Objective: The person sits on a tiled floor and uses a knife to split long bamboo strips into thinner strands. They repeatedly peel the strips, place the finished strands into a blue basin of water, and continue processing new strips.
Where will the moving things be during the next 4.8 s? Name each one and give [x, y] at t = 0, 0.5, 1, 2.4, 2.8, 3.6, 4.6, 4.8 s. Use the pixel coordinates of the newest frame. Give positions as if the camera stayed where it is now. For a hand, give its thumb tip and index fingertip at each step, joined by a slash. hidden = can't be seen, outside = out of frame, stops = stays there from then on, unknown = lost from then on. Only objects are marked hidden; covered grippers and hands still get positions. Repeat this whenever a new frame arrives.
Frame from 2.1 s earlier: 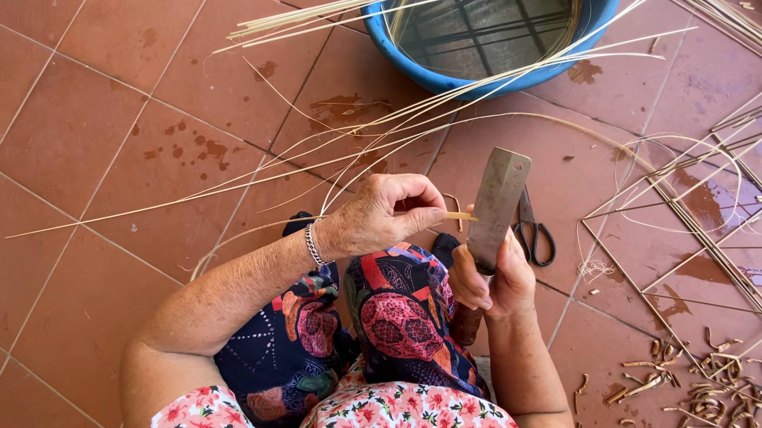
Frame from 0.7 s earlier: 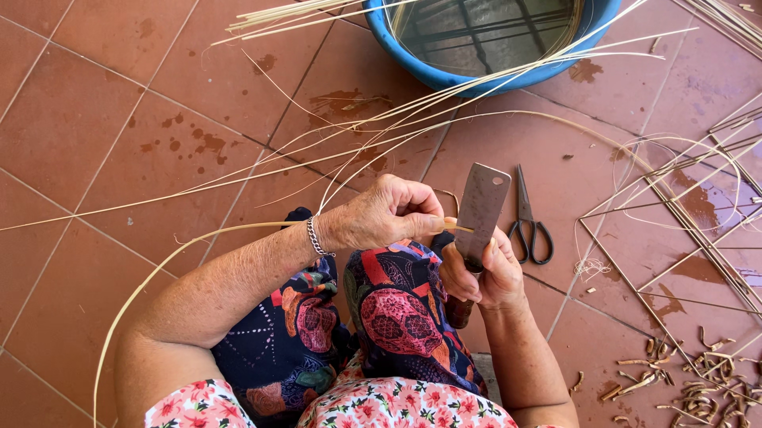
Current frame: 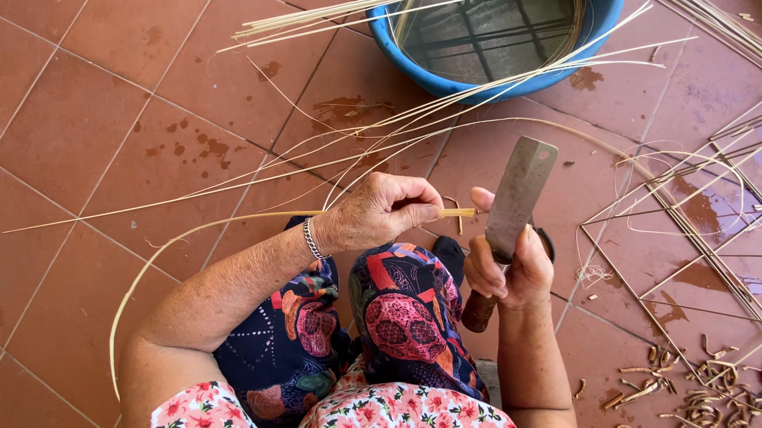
cleaver knife with wooden handle: [506, 226] [493, 236] [488, 243] [492, 232] [472, 231] hidden [594, 178] [576, 230]
long bamboo strip: [220, 221] [233, 206] [252, 193] [265, 205] [267, 191] [307, 225] [255, 187] [254, 188]
left hand: [435, 215]/[437, 214] [436, 220]/[442, 217] [435, 226]/[437, 224] [438, 230]/[437, 230] [431, 239]/[431, 233] [401, 383]/[401, 373] [381, 210]/[355, 203] [388, 204]/[361, 201]
right hand: [533, 231]/[479, 194] [516, 244]/[465, 207] [510, 250]/[460, 217] [508, 246]/[455, 218] [499, 246]/[450, 227] [524, 395]/[487, 404] [635, 177]/[583, 172] [575, 236]/[519, 187]

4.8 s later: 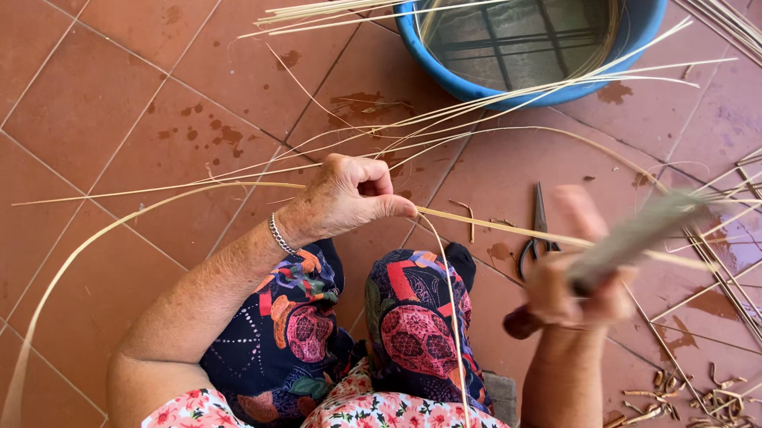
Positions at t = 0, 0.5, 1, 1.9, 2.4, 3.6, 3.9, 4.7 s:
cleaver knife with wooden handle: [607, 256] [457, 232] [447, 219] [500, 177] [442, 185] [449, 174] [454, 176] [440, 182]
long bamboo strip: [274, 184] [300, 188] [299, 190] [394, 171] [317, 170] [313, 163] [392, 170] [414, 169]
thin pale bamboo strand: hidden hidden hidden [451, 324] [466, 295] [520, 181] [522, 180] [517, 218]
left hand: [410, 211]/[382, 206] [434, 223]/[406, 218] [433, 225]/[408, 215] [387, 173]/[362, 171] [416, 171]/[398, 174] [391, 163]/[385, 164] [393, 171]/[376, 170] [413, 168]/[406, 174]
right hand: [607, 262]/[549, 206] [480, 231]/[436, 219] [473, 226]/[444, 224] [514, 171]/[487, 170] [456, 179]/[426, 170] [464, 170]/[442, 171] [464, 167]/[447, 170] [454, 169]/[426, 175]

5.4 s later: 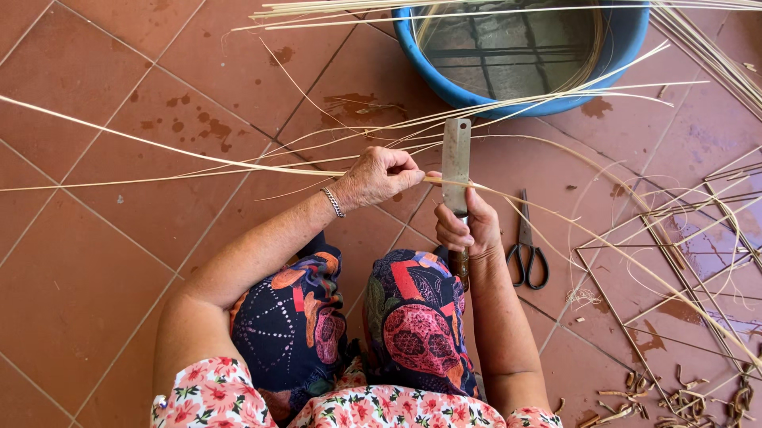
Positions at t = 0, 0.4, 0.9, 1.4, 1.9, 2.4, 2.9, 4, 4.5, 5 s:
cleaver knife with wooden handle: [455, 193] [452, 192] [449, 192] [452, 192] [429, 184] [433, 186] [439, 183] [401, 186] [424, 195] [385, 190]
long bamboo strip: [423, 178] [427, 184] [434, 188] [419, 186] [416, 180] [397, 162] [403, 172] [355, 99] [246, 116] [109, 196]
thin pale bamboo strand: [518, 208] [512, 196] [508, 198] [518, 180] [492, 209] [491, 205] [498, 218] [486, 217] [474, 195] [469, 206]
left hand: [419, 176]/[414, 179] [423, 181]/[415, 186] [429, 185]/[422, 191] [414, 184]/[405, 192] [412, 182]/[400, 186] [401, 166]/[394, 164] [401, 174]/[396, 169] [361, 114]/[362, 118] [153, 52]/[154, 55] [199, 43]/[203, 61]
right hand: [475, 186]/[433, 174] [472, 190]/[435, 179] [469, 189]/[437, 188] [470, 184]/[431, 179] [435, 181]/[417, 180] [444, 176]/[417, 171] [453, 173]/[427, 168] [408, 175]/[395, 187] [429, 200]/[421, 204] [392, 192]/[389, 196]

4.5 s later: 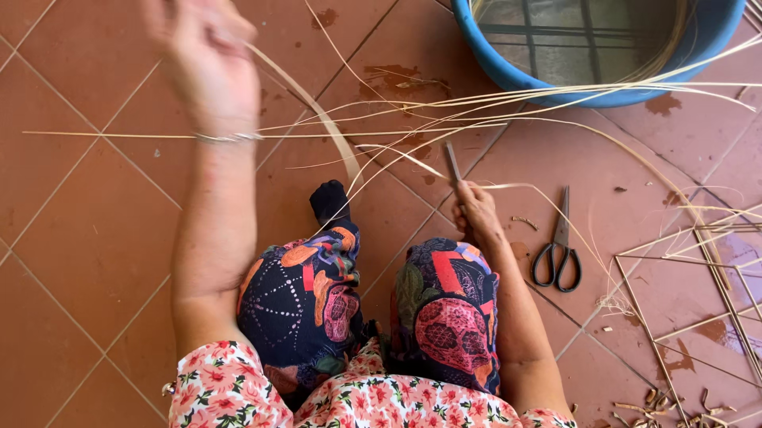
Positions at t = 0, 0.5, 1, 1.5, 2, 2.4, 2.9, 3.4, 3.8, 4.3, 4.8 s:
cleaver knife with wooden handle: [456, 176] [417, 168] [522, 169] [572, 199] [473, 150] [413, 141] [557, 233] [547, 246] stops
long bamboo strip: [280, 74] [134, 152] [247, 120] [299, 135] [466, 177] [377, 165] [328, 167] [323, 169] [319, 171] [320, 173] [321, 181]
thin pale bamboo strand: [518, 185] [515, 200] [619, 303] stops
left hand: outside outside/[239, 6] [330, 123]/[323, 122] [287, 133]/[279, 133] [457, 161]/[472, 139] [535, 161]/[539, 153] [527, 206]/[521, 199] [521, 216]/[509, 212] [520, 218]/[508, 215] stops
right hand: [461, 182]/[451, 186] [425, 171]/[420, 174] [524, 172]/[515, 149] [590, 191]/[570, 173] [475, 165]/[473, 144] [436, 172]/[435, 161] [592, 241]/[542, 196] [582, 246]/[533, 213] [579, 245]/[532, 215] [579, 251]/[534, 216] [574, 249]/[531, 220]

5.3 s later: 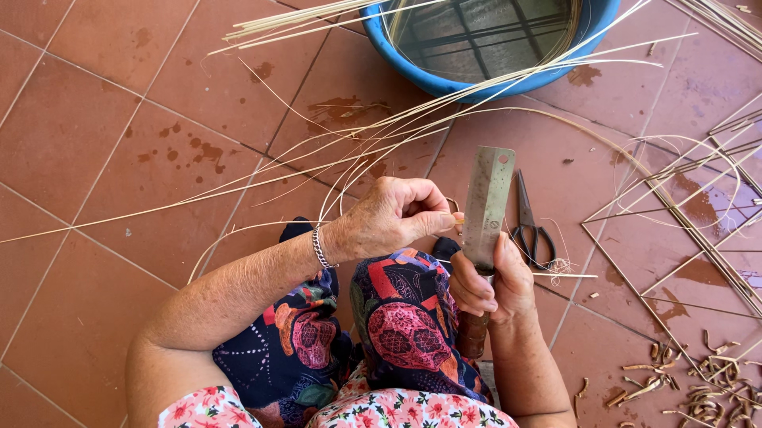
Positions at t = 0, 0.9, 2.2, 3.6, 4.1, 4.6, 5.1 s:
cleaver knife with wooden handle: [481, 240] [473, 241] [468, 235] [468, 230] [464, 221] [469, 224] [462, 223]
long bamboo strip: [256, 227] [257, 230] [219, 196] [243, 216] [251, 229] [245, 225] [251, 232]
left hand: [451, 221]/[443, 225] [447, 223]/[441, 226] [441, 218]/[431, 217] stops
right hand: [511, 235]/[464, 220] [503, 234]/[458, 226] [496, 223]/[448, 220] [496, 219]/[450, 221] [491, 212]/[455, 209] [496, 208]/[446, 211] [488, 210]/[444, 214]

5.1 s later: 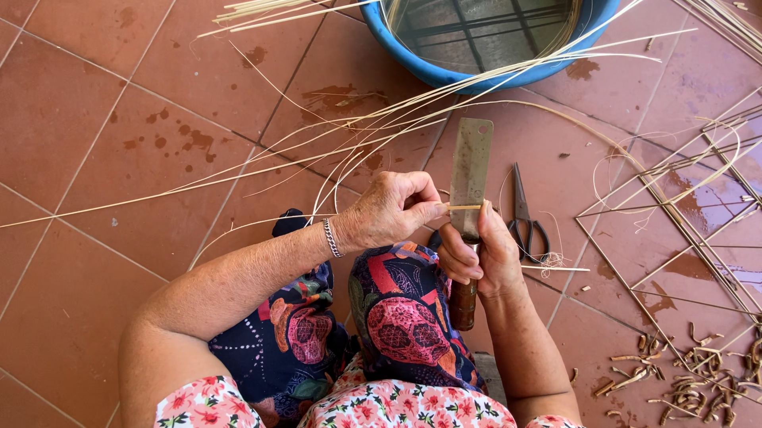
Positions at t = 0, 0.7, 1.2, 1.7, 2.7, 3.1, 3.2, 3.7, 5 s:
cleaver knife with wooden handle: [466, 218] [488, 301] hidden hidden [575, 245] [553, 210] [557, 201] [563, 179] [475, 195]
long bamboo strip: [250, 224] [322, 194] [319, 218] [288, 239] [305, 224] [270, 208] [266, 198] [261, 197] [265, 151]
left hand: [442, 209]/[431, 210] [436, 305]/[452, 305] [405, 370]/[419, 364] [420, 352]/[417, 352] [453, 289]/[432, 267] [442, 267]/[440, 255] [438, 260]/[437, 250] [420, 224]/[419, 220] [418, 180]/[418, 178]
right hand: [493, 205]/[448, 208] [533, 315]/[479, 324] unknown

